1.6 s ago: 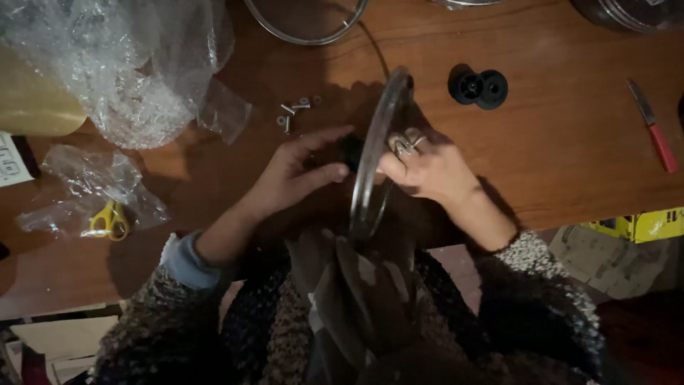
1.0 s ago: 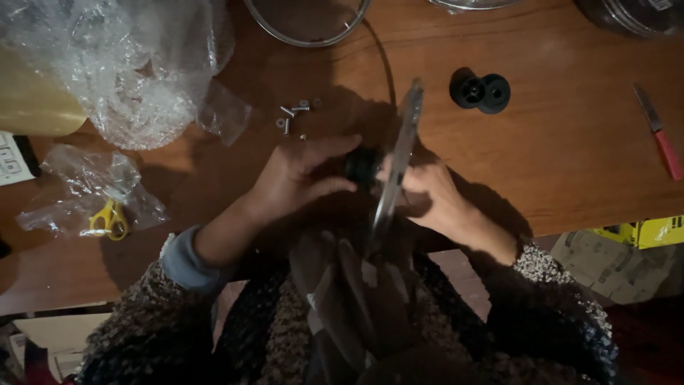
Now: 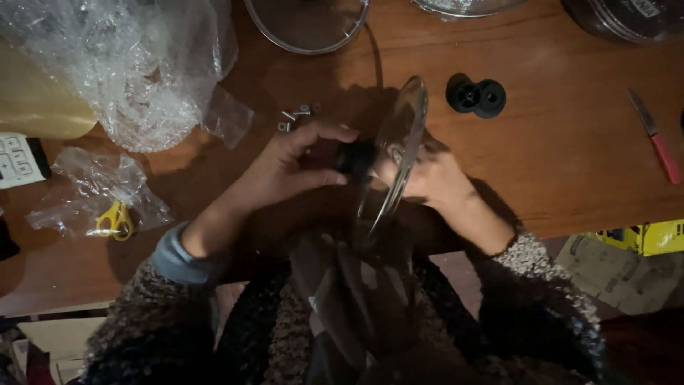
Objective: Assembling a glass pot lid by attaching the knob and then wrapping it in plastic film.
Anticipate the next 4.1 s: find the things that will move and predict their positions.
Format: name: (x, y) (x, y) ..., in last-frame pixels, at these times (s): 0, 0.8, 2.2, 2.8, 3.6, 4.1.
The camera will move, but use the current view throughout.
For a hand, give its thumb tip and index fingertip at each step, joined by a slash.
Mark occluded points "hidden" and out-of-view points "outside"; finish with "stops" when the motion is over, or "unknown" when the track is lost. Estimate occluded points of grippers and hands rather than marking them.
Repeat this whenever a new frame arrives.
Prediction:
glass pot lid with black knob: (391, 165) (392, 171) (414, 148) (419, 182) (370, 121) (382, 145)
left hand: (341, 183)/(352, 139) (350, 178)/(365, 137) (389, 191)/(425, 167) (393, 208)/(423, 213) (344, 99)/(383, 114) (369, 130)/(381, 123)
right hand: (371, 162)/(393, 162) (386, 195)/(382, 185) (419, 162)/(387, 153) (400, 207)/(385, 191) (392, 135)/(412, 130) (398, 143)/(401, 142)

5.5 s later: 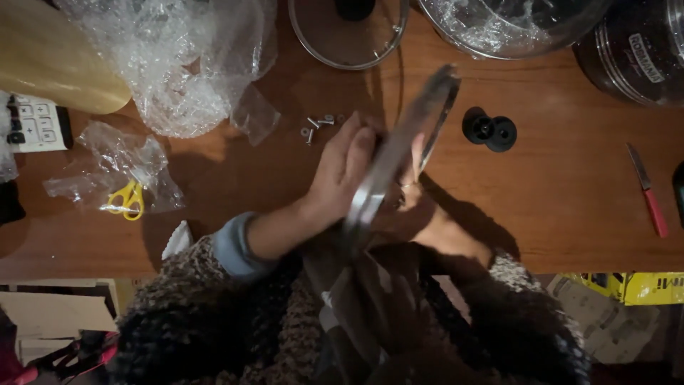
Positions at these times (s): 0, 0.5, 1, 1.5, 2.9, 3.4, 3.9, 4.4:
glass pot lid with black knob: (402, 160) (382, 142) (397, 151) (400, 151) (406, 171) (403, 173) (402, 177) (542, 190)
left hand: (366, 145)/(380, 132) (352, 126)/(366, 116) (365, 125)/(383, 133) (362, 127)/(369, 125) (343, 155)/(347, 138) (346, 153)/(346, 136) stops
right hand: (348, 221)/(346, 216) (385, 200)/(394, 153) (389, 163)/(395, 141) (399, 173)/(395, 165) (472, 177)/(454, 162) (454, 173)/(465, 159) (390, 174)/(415, 158) (534, 191)/(573, 187)

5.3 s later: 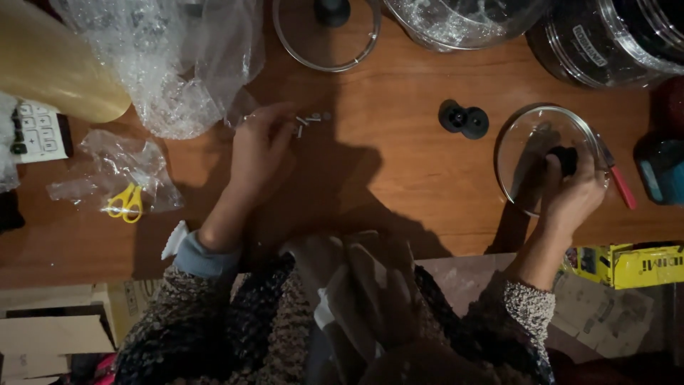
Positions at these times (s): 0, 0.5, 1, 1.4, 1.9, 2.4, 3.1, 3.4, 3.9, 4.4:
glass pot lid with black knob: (327, 24) (327, 24) (333, 4) (333, 3) (334, 22) (363, 102) (373, 110) stops
left hand: (290, 123)/(290, 105) (324, 33)/outside (346, 8)/outside (351, 3)/outside (351, 49)/(356, 1) (356, 102)/(361, 60) (366, 114)/(368, 75) (366, 115)/(368, 77) (364, 117)/(369, 70) (365, 123)/(369, 68)
right hand: (552, 163)/(577, 147) (417, 157)/(433, 127) (347, 117)/(349, 70) (338, 103)/(337, 65) (344, 122)/(339, 84) (368, 193)/(369, 156) (373, 194)/(376, 163) stops

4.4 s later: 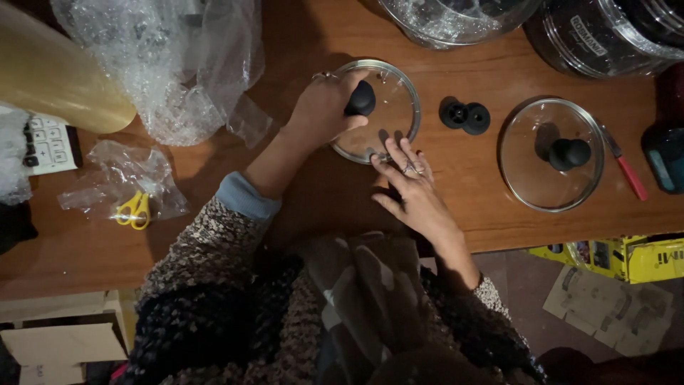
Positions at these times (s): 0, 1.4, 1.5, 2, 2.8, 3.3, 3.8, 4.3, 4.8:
glass pot lid with black knob: (369, 111) (376, 127) (383, 131) (381, 133) (368, 155) (374, 159) (376, 161) (375, 162) (370, 163)
left hand: (364, 123)/(365, 69) (374, 138)/(388, 96) (376, 136)/(387, 90) (369, 117)/(387, 86) (354, 152)/(373, 143) (357, 158)/(380, 152) (361, 156)/(381, 152) (358, 157)/(380, 152) (351, 159)/(375, 152)
right hand: (375, 199)/(374, 159) (382, 180)/(385, 149) (386, 179)/(392, 148) (408, 142)/(414, 119) (403, 91)/(396, 105) (409, 92)/(402, 108) (411, 93)/(402, 108) (409, 99)/(402, 104) (496, 128)/(505, 109)

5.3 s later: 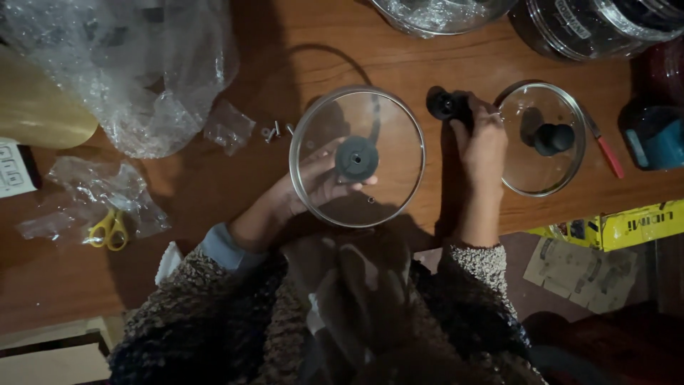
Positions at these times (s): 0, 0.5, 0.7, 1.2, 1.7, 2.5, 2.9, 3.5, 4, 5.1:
glass pot lid with black knob: (357, 157) (357, 156) (355, 156) (306, 134) (222, 114) (343, 162) (349, 168) (348, 163) (347, 164) (293, 137)
black knob base disc: (463, 107) (463, 124) (461, 124) stops
small white washer: hidden hidden hidden hidden hidden (441, 142) (347, 166) (336, 169) (347, 169) (297, 143)
left hand: (340, 151)/(360, 144) (337, 151)/(358, 141) (337, 151)/(358, 141) (281, 143)/(317, 123) (197, 128)/(232, 101) (317, 158)/(343, 144) (327, 166)/(349, 150) (324, 163)/(348, 149) (323, 164)/(345, 150) (262, 142)/(297, 124)
right hand: (456, 121)/(473, 93) (452, 130)/(479, 106) (451, 130)/(475, 107) (400, 137)/(414, 107) (318, 153)/(310, 145) (438, 148)/(439, 142) (354, 169)/(354, 162) (351, 174)/(341, 164) (357, 175)/(356, 166) (332, 149)/(331, 141)

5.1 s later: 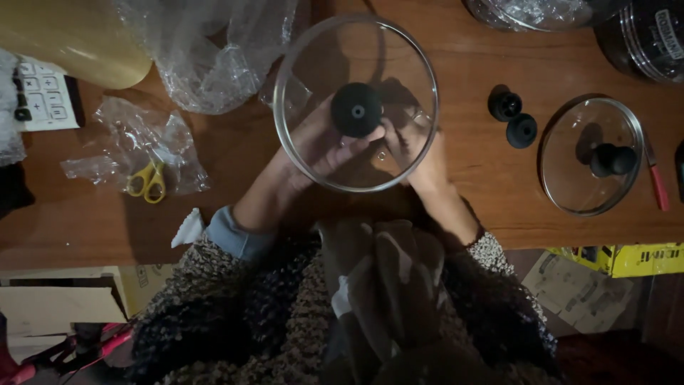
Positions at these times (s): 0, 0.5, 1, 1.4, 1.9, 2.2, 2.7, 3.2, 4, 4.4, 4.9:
glass pot lid with black knob: (356, 104) (350, 98) (390, 137) (391, 137) (392, 137) (393, 137) (393, 136) (395, 136) stops
small white washer: (358, 111) (353, 105) (390, 143) (390, 142) (390, 142) (391, 142) hidden hidden hidden hidden hidden
small metal screw: hidden (451, 106) (403, 142) (398, 143) (396, 142) (394, 142) (391, 141) (393, 145) stops
left hand: (326, 103)/(360, 90) (321, 106)/(355, 85) (372, 135)/(392, 122) (364, 133)/(388, 122) (366, 133)/(385, 118) (368, 132)/(391, 123) (366, 132)/(387, 120) (367, 131)/(390, 120) (371, 128)/(392, 120) (368, 133)/(389, 119) (368, 135)/(390, 122)
right hand: (382, 124)/(383, 115) (456, 120)/(461, 110) (417, 153)/(418, 146) (407, 156)/(409, 148) (407, 153)/(404, 146) (405, 155)/(400, 146) (399, 157)/(397, 141) (406, 155)/(400, 137) (401, 158)/(399, 144) (402, 156)/(405, 144) (401, 158)/(405, 146)

